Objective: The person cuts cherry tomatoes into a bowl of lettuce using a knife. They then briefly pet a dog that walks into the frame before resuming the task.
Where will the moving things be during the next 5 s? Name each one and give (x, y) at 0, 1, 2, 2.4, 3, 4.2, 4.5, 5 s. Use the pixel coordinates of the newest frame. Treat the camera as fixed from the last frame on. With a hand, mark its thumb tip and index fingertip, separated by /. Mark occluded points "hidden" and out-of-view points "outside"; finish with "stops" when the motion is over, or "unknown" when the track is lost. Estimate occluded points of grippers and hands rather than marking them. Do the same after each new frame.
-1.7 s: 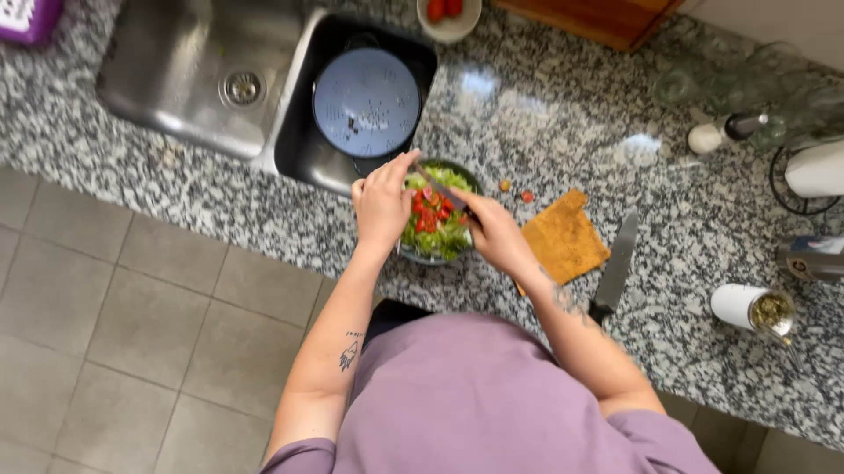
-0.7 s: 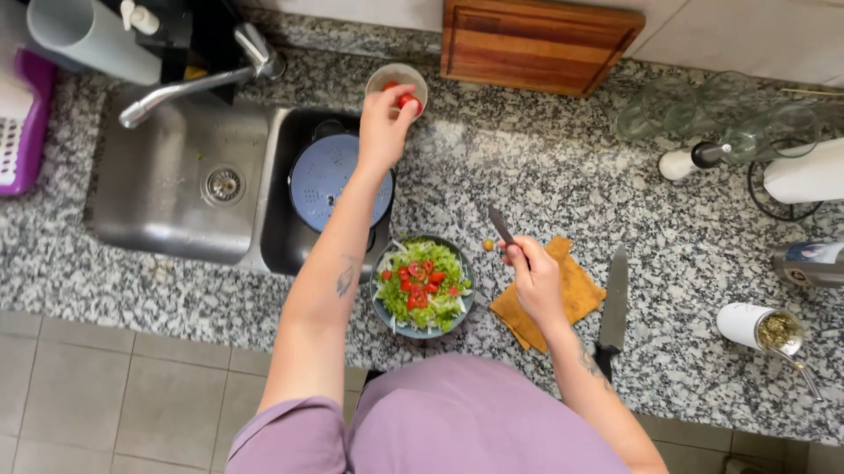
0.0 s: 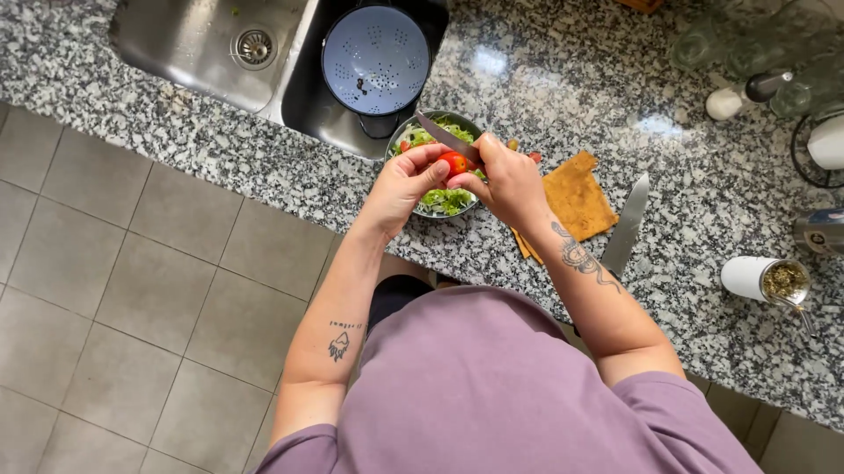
small knife with dark wooden handle: (452, 141) (523, 114) (542, 110) (456, 141) (455, 147) (426, 164) (491, 158) (485, 128)
red cherry tomato: (454, 163) (402, 126) (424, 152) (456, 168) (459, 167) (453, 156) (396, 137) (445, 165)
left hand: (447, 162)/(451, 147) (416, 136)/(405, 114) (421, 157)/(419, 137) (450, 170)/(452, 153) (456, 168)/(455, 149) (454, 155)/(448, 138) (394, 140)/(387, 123) (468, 174)/(452, 149)
right hand: (447, 183)/(474, 160) (527, 134)/(528, 158) (523, 133)/(538, 140) (445, 187)/(471, 169) (445, 188)/(477, 166) (447, 180)/(472, 184) (480, 181)/(495, 189) (454, 167)/(458, 145)

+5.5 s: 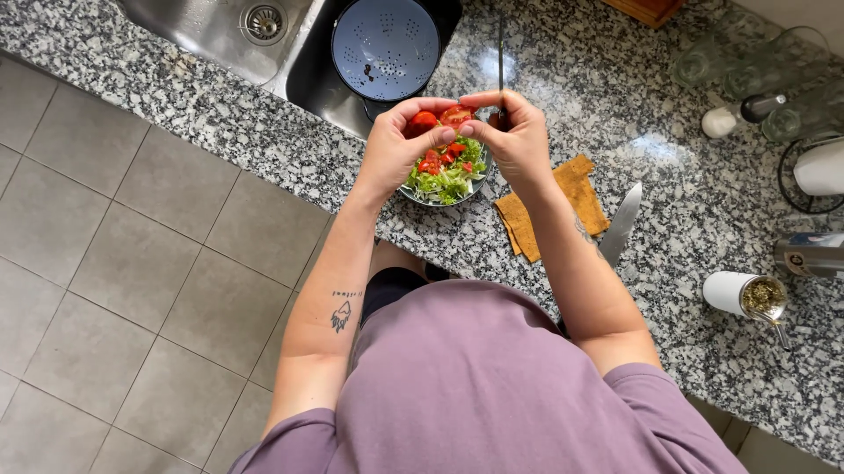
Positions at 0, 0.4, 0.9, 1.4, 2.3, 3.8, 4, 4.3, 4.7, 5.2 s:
small knife with dark wooden handle: (501, 84) (476, 101) (445, 127) (443, 134) (437, 137) (437, 135) (445, 127) (439, 121) (442, 119) (433, 127)
red cherry tomato: (440, 120) (438, 134) (429, 153) (407, 149) (417, 148) (437, 160) (445, 151) (446, 142) (441, 144) (431, 143)
left hand: (465, 135)/(456, 104) (460, 142)/(452, 113) (450, 153)/(443, 136) (433, 147)/(427, 128) (443, 150)/(436, 134) (435, 153)/(432, 142) (441, 155)/(437, 132) (444, 153)/(433, 124) (440, 145)/(427, 122) (441, 152)/(424, 131)
right hand: (454, 123)/(465, 96) (451, 148)/(469, 135) (441, 152)/(446, 167) (451, 150)/(451, 184) (449, 140)/(456, 178) (433, 173)/(448, 163) (439, 161)/(451, 159) (446, 136)/(452, 171) (439, 150)/(439, 154) (446, 147)/(428, 166)

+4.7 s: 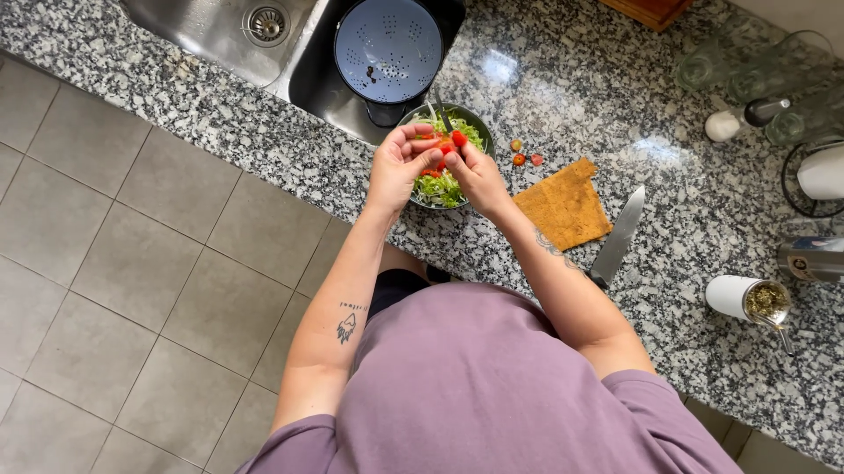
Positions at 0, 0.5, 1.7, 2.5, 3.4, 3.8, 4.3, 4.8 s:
small knife with dark wooden handle: (446, 122) (436, 130) (472, 135) (553, 124) (506, 94) (441, 118) (458, 122) (518, 116)
red cherry tomato: hidden hidden hidden outside (482, 93) (443, 142) (457, 137) (418, 116)
left hand: (444, 149)/(431, 125) (444, 155)/(428, 134) (417, 174)/(429, 171) outside (477, 88)/(482, 73) (434, 140)/(441, 122) (461, 144)/(453, 120) (423, 121)/(415, 98)
right hand: (443, 153)/(443, 157) (450, 150)/(431, 169) (468, 162)/(473, 142) (534, 135)/(557, 129) (485, 123)/(510, 120) (433, 166)/(465, 144) (464, 148)/(474, 166) (535, 118)/(529, 147)

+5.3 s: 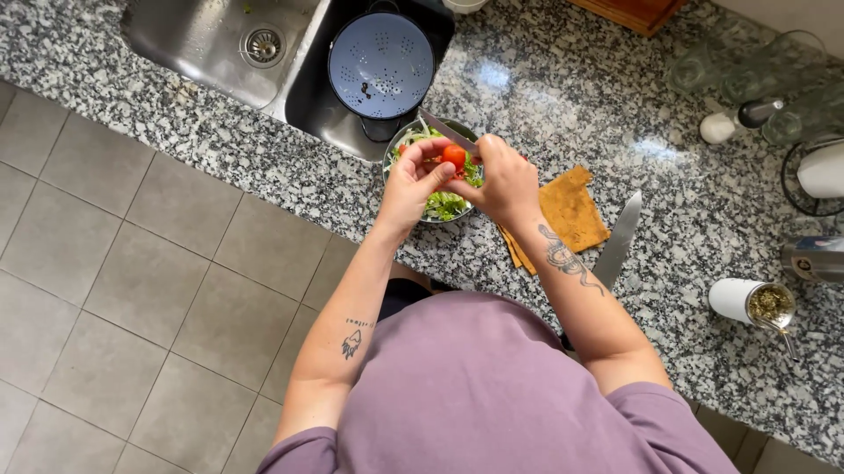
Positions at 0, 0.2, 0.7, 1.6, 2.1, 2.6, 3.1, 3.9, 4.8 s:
small knife with dark wooden handle: (456, 137) (450, 139) (426, 146) (427, 154) (478, 128) (481, 122) (451, 139) (436, 144) (462, 191)
red cherry tomato: (454, 157) (453, 162) (447, 156) (448, 154) (438, 153) (437, 151) (434, 165) (423, 168) (411, 163)
left hand: (454, 164)/(445, 138) (452, 167)/(445, 143) (454, 160)/(442, 141) (461, 158)/(444, 139) (453, 160)/(437, 138) (459, 162)/(448, 139) (452, 173)/(445, 153) (446, 173)/(437, 158) (418, 171)/(421, 147)
right hand: (444, 182)/(474, 160) (448, 179)/(474, 164) (443, 171)/(461, 167) (452, 167)/(470, 189) (447, 166)/(453, 144) (456, 152)/(455, 136) (443, 169)/(457, 171) (429, 171)/(430, 174) (469, 145)/(452, 191)

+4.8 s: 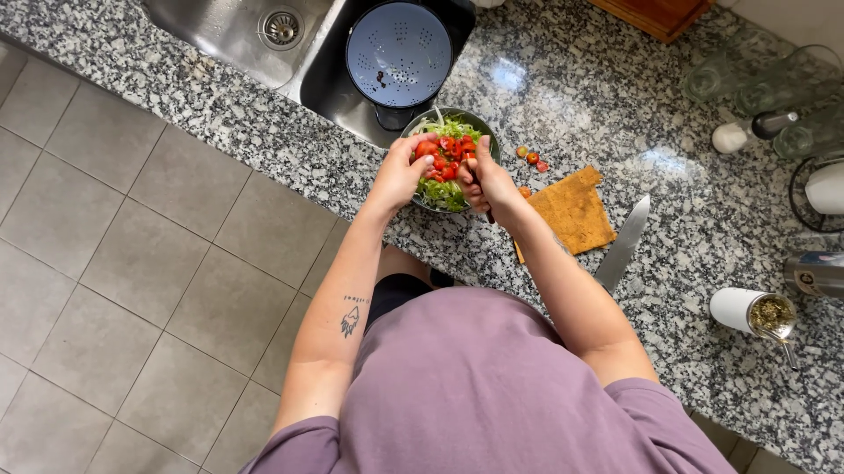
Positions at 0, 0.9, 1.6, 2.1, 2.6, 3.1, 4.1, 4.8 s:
small knife with dark wooden handle: (476, 180) (456, 130) (456, 132) (447, 135) (449, 131) (443, 135) hidden (570, 146)
red cherry tomato: (426, 150) (455, 151) (454, 154) (454, 147) (458, 148) (446, 147) hidden hidden
left hand: (433, 158)/(437, 135) (459, 163)/(456, 138) (457, 154)/(454, 137) (455, 156)/(450, 145) (456, 154)/(452, 144) (455, 149)/(447, 142) (447, 158)/(447, 137) (487, 167)/(491, 156)
right hand: (487, 134)/(467, 180) (452, 158)/(461, 165) (445, 166)/(454, 169) (457, 150)/(464, 184) (443, 158)/(447, 155) (459, 146)/(463, 185) (523, 171)/(510, 144) (517, 185)/(522, 146)

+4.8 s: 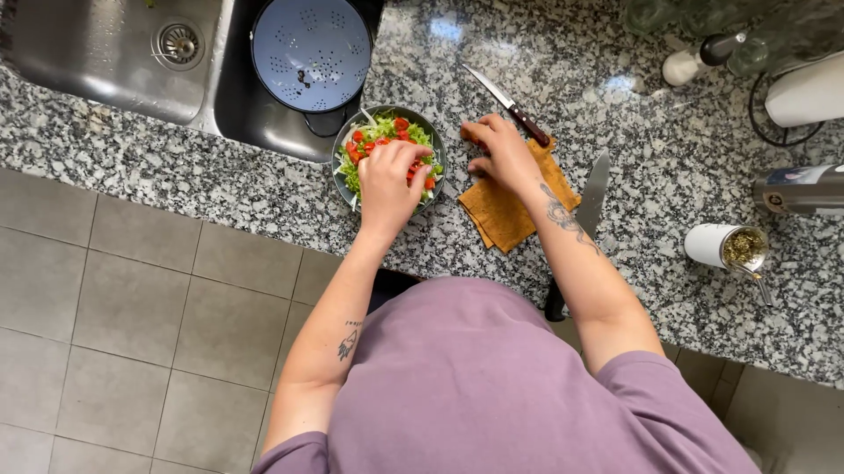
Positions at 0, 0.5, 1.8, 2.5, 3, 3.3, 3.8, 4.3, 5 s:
bunch of tomato scraps: (467, 134) (473, 139) (421, 101) (229, 99) (713, 373) (682, 384) (783, 390) (810, 437) hidden
left hand: (427, 166)/(429, 153) (437, 160)/(439, 146) (420, 82)/(434, 82) (208, 70)/(226, 84) (698, 326)/(689, 336) (679, 356)/(666, 361) (779, 370)/(767, 375) (797, 421)/(791, 423) outside
right hand: (469, 169)/(464, 126) (481, 161)/(475, 132) (435, 100)/(437, 92) (576, 283)/(580, 269) outside outside outside outside outside

